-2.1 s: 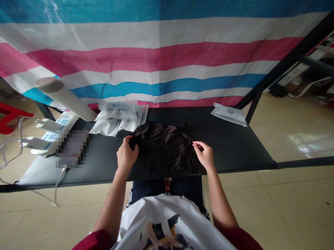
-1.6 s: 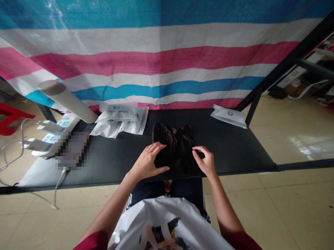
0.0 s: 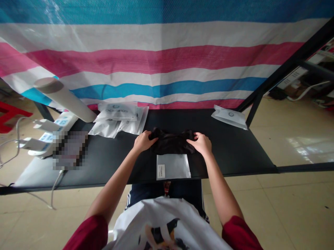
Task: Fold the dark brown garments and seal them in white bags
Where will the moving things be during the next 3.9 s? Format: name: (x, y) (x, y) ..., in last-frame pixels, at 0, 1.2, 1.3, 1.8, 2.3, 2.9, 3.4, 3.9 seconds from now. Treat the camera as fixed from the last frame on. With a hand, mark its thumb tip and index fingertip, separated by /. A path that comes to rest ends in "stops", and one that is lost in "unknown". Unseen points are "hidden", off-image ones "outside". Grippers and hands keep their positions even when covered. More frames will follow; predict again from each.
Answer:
left hand: (158, 138)/(152, 138) (158, 140)/(154, 135) (158, 141)/(153, 134) (156, 139)/(152, 134) (157, 137)/(151, 134) (156, 153)/(151, 159) (155, 148)/(151, 142) (157, 145)/(153, 144)
right hand: (188, 140)/(193, 135) (188, 139)/(191, 140) (188, 139)/(191, 140) (188, 139)/(190, 138) (189, 138)/(191, 136) (195, 147)/(196, 146) (192, 144)/(196, 140) (189, 141)/(189, 141)

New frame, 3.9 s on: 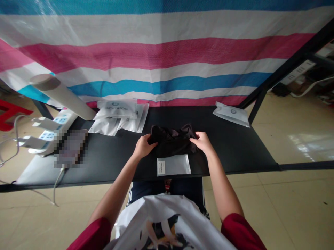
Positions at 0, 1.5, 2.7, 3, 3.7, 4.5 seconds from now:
dark brown garment: (173, 141) (173, 153) (173, 141) (171, 140) (175, 138) (183, 149)
white plastic bag with barcode label: (173, 165) (173, 165) (173, 165) (173, 165) (169, 158) (154, 152)
left hand: (157, 143)/(154, 142) (166, 182)/(178, 174) (171, 144)/(169, 136) (174, 152)/(169, 136) (180, 174)/(180, 160) (167, 163)/(164, 160)
right hand: (190, 138)/(190, 139) (172, 133)/(172, 132) (172, 156)/(171, 150) (170, 143)/(173, 142) (177, 137)/(179, 129) (188, 147)/(183, 143)

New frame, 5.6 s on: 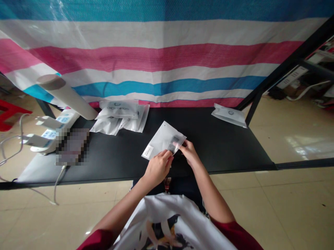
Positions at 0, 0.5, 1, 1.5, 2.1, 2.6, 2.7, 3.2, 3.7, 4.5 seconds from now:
white plastic bag with barcode label: (163, 142) (165, 148) (165, 148) (166, 146) (165, 144) (167, 160) (166, 158) (181, 155) (197, 124) hidden
left hand: (172, 157)/(172, 160) (176, 158)/(176, 160) (177, 176)/(179, 157) (173, 168)/(179, 161) (176, 164)/(176, 164) (175, 185)/(181, 185) (173, 183)/(178, 182) (183, 183)/(185, 182) (167, 172)/(170, 172) (168, 171)/(170, 171)
right hand: (174, 143)/(175, 140) (170, 145)/(173, 142) (181, 155)/(183, 156) (177, 164)/(182, 160) (177, 159)/(179, 158) (182, 137)/(186, 136) (184, 136)/(187, 136) (192, 155)/(191, 158) (204, 119)/(203, 125) unknown

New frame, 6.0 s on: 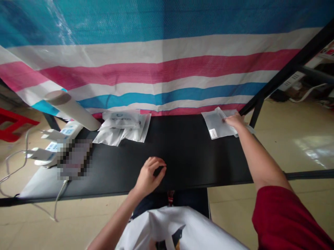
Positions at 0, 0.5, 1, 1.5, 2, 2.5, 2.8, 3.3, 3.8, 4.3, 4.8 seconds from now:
white plastic bag with logo: (121, 120) (121, 120) (179, 176) (179, 177) (167, 160) stops
dark brown garment: hidden hidden hidden hidden hidden hidden (180, 153) (200, 154) (169, 156) (171, 159) (172, 159)
left hand: (164, 167)/(166, 167) (116, 125)/(119, 116) (163, 178)/(180, 174) (173, 146)/(172, 145) (172, 135)/(173, 137) (170, 154)/(167, 143) (171, 157)/(167, 144) (179, 162)/(177, 149) (164, 161)/(154, 144) (142, 151)/(144, 156) (150, 157)/(153, 162)
right hand: (222, 117)/(226, 116) (217, 130)/(219, 123) (187, 147)/(184, 150) (173, 145)/(173, 147) (183, 173)/(182, 178) (180, 158)/(177, 159) (172, 159)/(173, 159) (200, 152)/(198, 149) (183, 153)/(183, 152) (190, 152)/(192, 150) (190, 154)/(189, 148)

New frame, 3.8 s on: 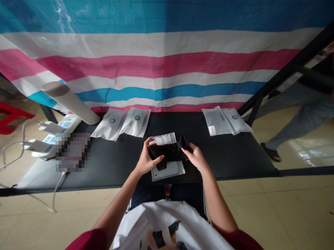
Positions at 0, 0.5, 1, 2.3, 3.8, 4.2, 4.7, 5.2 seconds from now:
dark brown garment: (168, 151) (169, 154) (171, 154) (171, 144) (168, 148) (170, 149) stops
left hand: (162, 156)/(154, 139) (141, 146)/(143, 150) (149, 151)/(151, 156) (172, 153)/(169, 146) (148, 151)/(146, 145) (145, 151)/(144, 147) stops
right hand: (182, 149)/(182, 148) (189, 148)/(191, 146) (188, 149)/(187, 144) (182, 148)/(182, 140) (186, 147)/(185, 142) (193, 146)/(190, 145) (196, 147)/(196, 144) (196, 147)/(196, 144)

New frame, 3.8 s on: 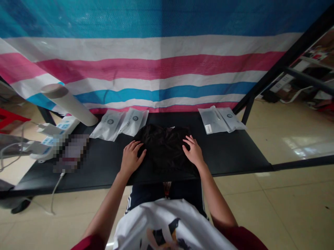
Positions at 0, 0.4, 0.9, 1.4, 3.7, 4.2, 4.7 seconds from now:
left hand: (146, 150)/(144, 144) (144, 150)/(142, 147) (142, 150)/(142, 147) (143, 150)/(142, 146) (142, 150)/(142, 145) (142, 150)/(142, 145) (136, 147)/(132, 146)
right hand: (184, 145)/(182, 140) (190, 144)/(188, 143) (192, 145)/(193, 142) (193, 145)/(193, 142) unknown

